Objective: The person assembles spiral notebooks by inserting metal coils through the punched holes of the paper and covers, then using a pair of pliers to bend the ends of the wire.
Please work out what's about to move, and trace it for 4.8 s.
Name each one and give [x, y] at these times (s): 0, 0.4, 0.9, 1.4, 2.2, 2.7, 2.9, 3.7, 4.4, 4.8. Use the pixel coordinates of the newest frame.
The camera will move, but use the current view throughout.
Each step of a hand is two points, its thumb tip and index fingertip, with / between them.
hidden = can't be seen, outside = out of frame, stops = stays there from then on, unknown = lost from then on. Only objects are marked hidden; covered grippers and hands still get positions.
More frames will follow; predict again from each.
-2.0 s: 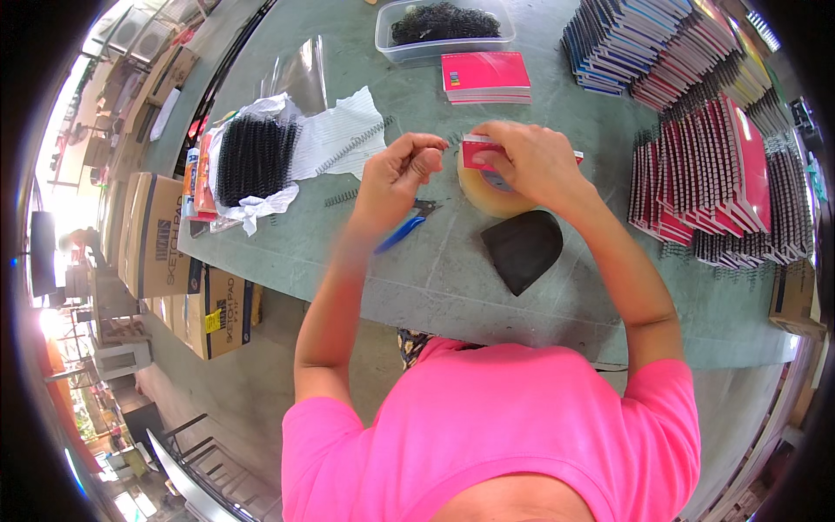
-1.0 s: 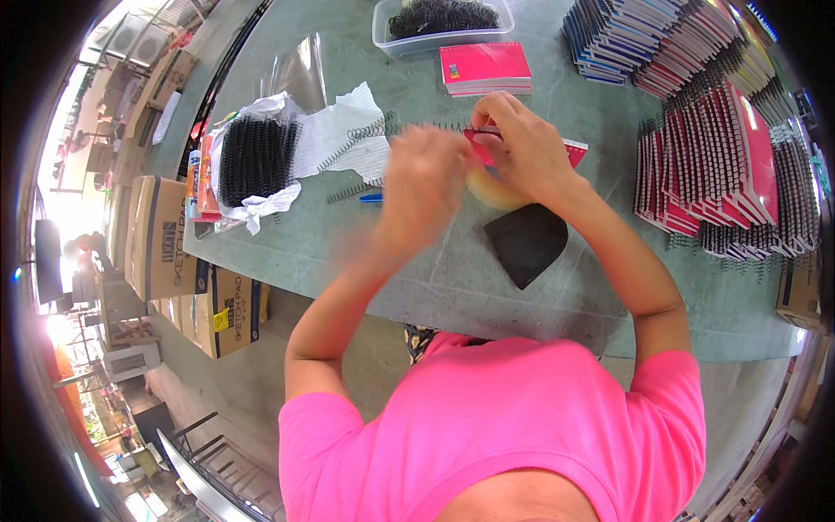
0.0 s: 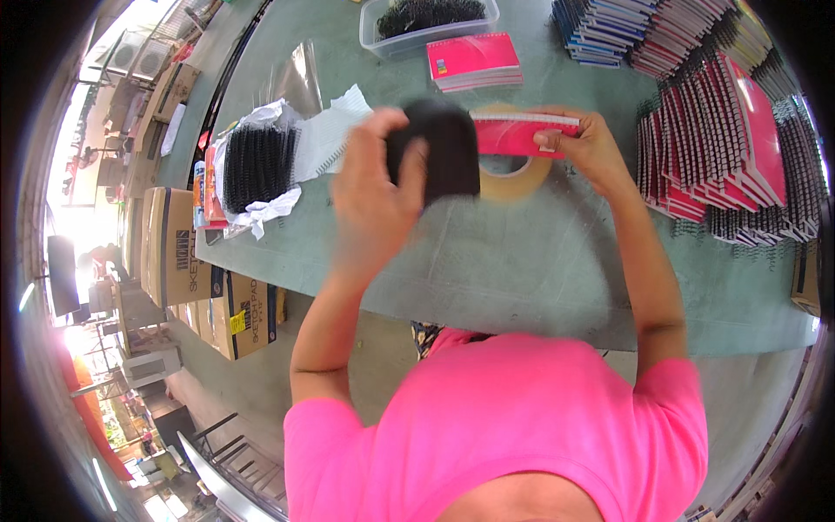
black rubber pad: [434, 151] [460, 170] [462, 120] [508, 134] [512, 247] stops
red notebook: [518, 136] [515, 144] [519, 146] [552, 150] [517, 163] [503, 159] [495, 159] [770, 134] [763, 130] [763, 130]
red notebook: [472, 56] [472, 56] [472, 56] [472, 56] [472, 56] [472, 56] [472, 56] [472, 56] [474, 55] [568, 85]
black spiral coil: [447, 144] [476, 139] [509, 134] [511, 138] [516, 145] [467, 139] [470, 139] [744, 119] [735, 116] hidden
left hand: [414, 149]/[400, 116] [458, 159]/[465, 135] [478, 143]/[489, 117] [506, 129]/[514, 109] [519, 158]/[514, 132] [555, 161]/[559, 142] [558, 173]/[563, 161] [523, 162]/[524, 148] [462, 77]/[461, 65] [513, 116]/[521, 108]
right hand: [532, 137]/[525, 117] [528, 149]/[517, 129] [528, 156]/[517, 137] [527, 165]/[515, 145] [545, 164]/[538, 144] [545, 170]/[543, 156] [551, 171]/[546, 159] [751, 163]/[760, 135] [737, 164]/[752, 135] [631, 117]/[640, 70]

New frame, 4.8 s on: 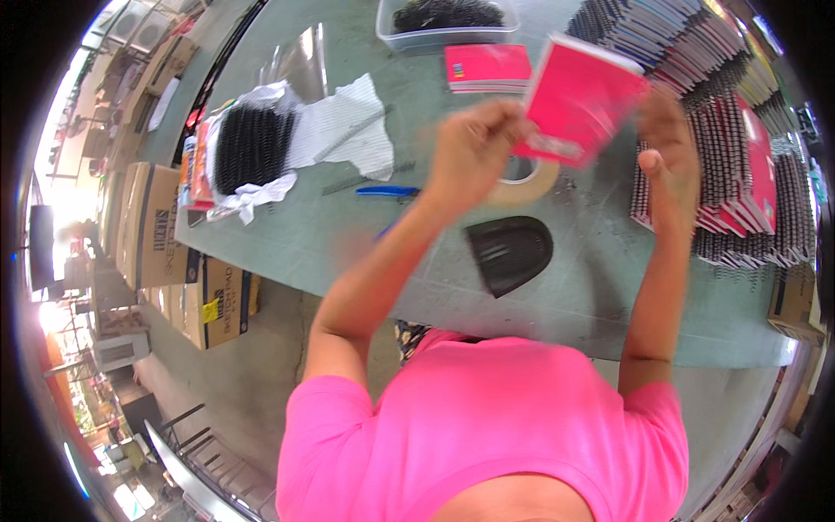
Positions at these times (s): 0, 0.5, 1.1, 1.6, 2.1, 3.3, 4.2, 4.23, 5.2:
black rubber pad: [510, 252] [510, 252] [510, 252] [510, 252] [512, 254] [464, 145] [501, 158] [492, 135] [513, 256]
red notebook: [581, 102] [520, 148] [521, 152] [522, 155] [522, 150] [522, 152] [547, 164] stops
black spiral coil: [367, 179] [381, 171] [441, 157] [446, 148] [422, 140] hidden hidden hidden [463, 150]
left hand: [525, 125]/[532, 119] [400, 166]/[398, 153] [456, 153]/[453, 150] [445, 152]/[436, 136] [512, 260]/[510, 237] [467, 132]/[476, 109] [493, 131]/[500, 109] [495, 131]/[503, 110] [540, 174]/[548, 147]
right hand: [640, 140]/[650, 95] [510, 145]/[515, 143] [487, 142]/[479, 131] [481, 148]/[485, 138] [476, 142]/[472, 124] [532, 154]/[524, 132] [532, 171]/[522, 146] [532, 170]/[522, 146] [540, 163]/[527, 149]

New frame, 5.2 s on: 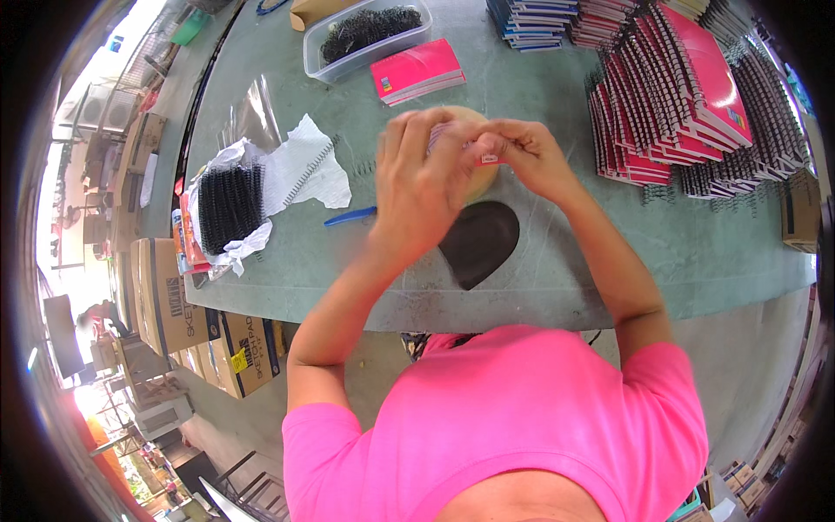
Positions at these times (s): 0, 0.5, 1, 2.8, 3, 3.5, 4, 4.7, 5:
red notebook: [459, 154] [467, 164] [451, 162] [711, 63] stops
red notebook: [415, 67] [415, 67] [415, 67] [419, 63] [408, 70] [447, 149] [447, 136] stops
black spiral coil: [368, 167] [462, 151] [420, 148] [680, 63] [680, 63] hidden hidden hidden hidden
black spiral coil: [311, 168] [311, 168] [311, 168] [311, 168] [311, 168] [305, 176] [358, 168] [361, 161] [335, 171]
left hand: [475, 160]/[472, 131] [471, 156]/[462, 133] [516, 163]/[514, 137] [412, 87]/[413, 78] [401, 101]/[402, 91] [331, 152]/[321, 149] [388, 161]/[380, 155] [378, 158]/[372, 145] [392, 162]/[388, 146]
right hand: [475, 149]/[462, 139] [494, 156]/[483, 141] [500, 164]/[498, 157] unknown

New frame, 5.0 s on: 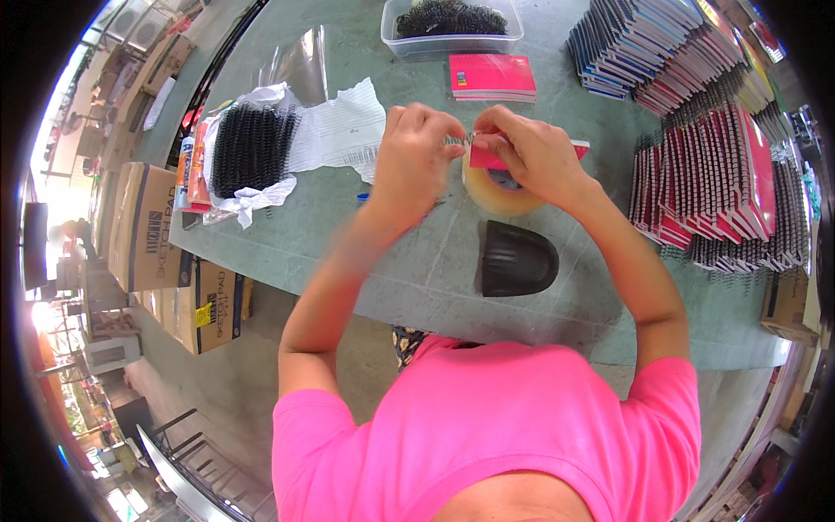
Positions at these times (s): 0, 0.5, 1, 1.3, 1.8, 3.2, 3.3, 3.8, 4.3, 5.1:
black rubber pad: [518, 258] [476, 177] [479, 130] [480, 110] [531, 137] [523, 250] stops
red notebook: [527, 154] [532, 152] [530, 152] [527, 152] [547, 160] [534, 173] [544, 165] [755, 161] [763, 167] [763, 167]
red notebook: [492, 73] [492, 73] [492, 73] [492, 73] [492, 73] [492, 73] [492, 73] [492, 73] [491, 73] [528, 148]
black spiral coil: [417, 145] [398, 137] [480, 133] [524, 134] hidden [558, 164] [570, 159] [749, 166] hidden hidden
left hand: [464, 155]/[465, 139] [482, 202]/[485, 160] [473, 134]/[480, 107] [480, 122]/[495, 87] [521, 132]/[539, 106] [589, 205]/[603, 186] [620, 347]/[656, 319] [594, 519]/[594, 503] [440, 495]/outside [487, 135]/[486, 122]
right hand: [487, 143]/[487, 124] [543, 149]/[538, 137] [541, 155]/[534, 142] [538, 158]/[533, 143] [540, 170]/[532, 149] [551, 178]/[545, 156] [568, 176]/[559, 149] [753, 196]/[759, 171] [498, 91]/[494, 64] [556, 129]/[566, 89]

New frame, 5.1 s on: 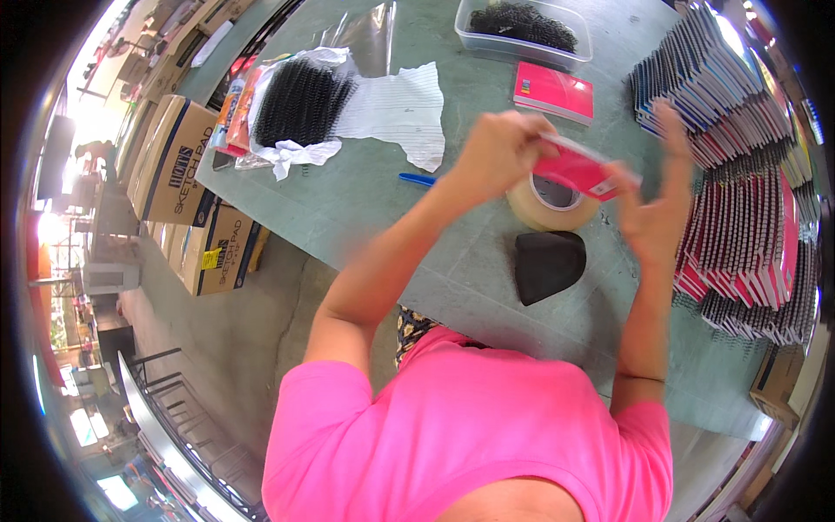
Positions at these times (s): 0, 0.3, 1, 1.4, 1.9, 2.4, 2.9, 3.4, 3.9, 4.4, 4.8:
black rubber pad: [548, 265] [548, 265] [548, 265] [548, 265] [548, 265] [548, 265] [512, 143] [548, 142] [567, 173] [575, 186] [571, 214]
red notebook: [578, 167] [589, 186] [583, 171] [580, 176] [579, 176] [584, 177] [573, 174] [574, 181] [587, 190] [595, 191] [603, 200]
black spiral coil: hidden hidden [447, 112] [518, 152] [504, 150] [520, 142] hidden hidden hidden hidden [487, 149]
left hand: [544, 145]/[545, 132] [411, 90]/[405, 92] [457, 104]/[455, 90] [531, 159]/[520, 150] [513, 159]/[505, 144] [530, 168]/[519, 153] [521, 183]/[521, 138] [537, 154]/[565, 133] [561, 172]/[580, 155] [564, 168]/[578, 144] [572, 205]/[585, 180]
right hand: [612, 156]/[630, 121] [566, 178]/[564, 167] [553, 157]/[553, 149] [551, 159]/[545, 150] [547, 161]/[539, 144] [549, 153]/[552, 136] [591, 182]/[588, 164] [587, 186]/[583, 166] [586, 196]/[583, 174] [587, 195]/[583, 175] [587, 204]/[585, 179]

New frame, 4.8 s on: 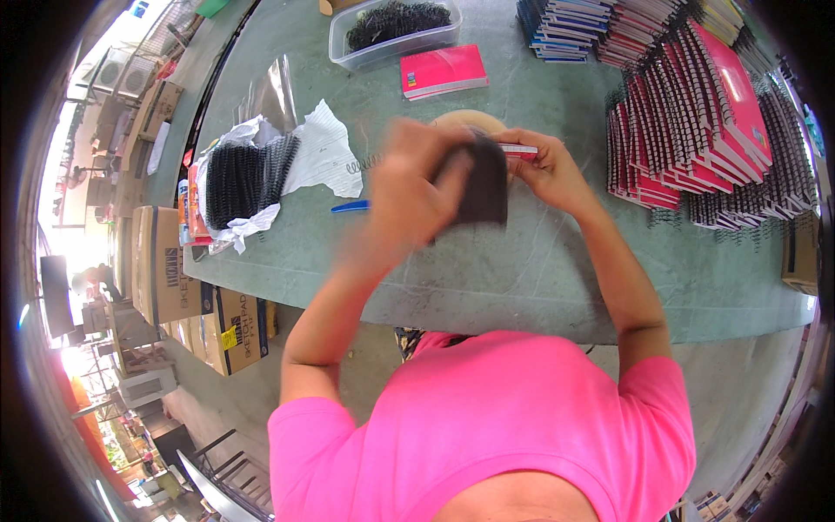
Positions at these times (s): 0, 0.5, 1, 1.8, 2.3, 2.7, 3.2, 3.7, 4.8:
black rubber pad: [467, 184] [485, 247] [485, 247] [459, 185] [476, 192] [459, 149] [486, 260] stops
red notebook: [514, 153] [479, 157] [479, 155] [508, 161] [509, 158] [505, 148] [476, 151] [492, 145] [471, 157]
black spiral coil: [378, 161] [458, 147] [457, 142] [404, 135] [394, 162] [499, 141] [457, 143] [473, 138] [433, 149]
left hand: [472, 174]/[469, 145] [464, 154]/[461, 137] [474, 154]/[463, 133] [453, 195]/[445, 165] [455, 180]/[470, 147] [464, 167]/[479, 138] [500, 205]/[507, 176] [505, 148]/[501, 127] [509, 153]/[514, 133]
right hand: [497, 164]/[486, 141] [496, 162]/[486, 142] [499, 161]/[484, 139] [511, 157]/[505, 145] [518, 147]/[497, 141] [520, 141]/[496, 137] [507, 150]/[497, 136] [522, 151]/[512, 143] [523, 156]/[515, 146]

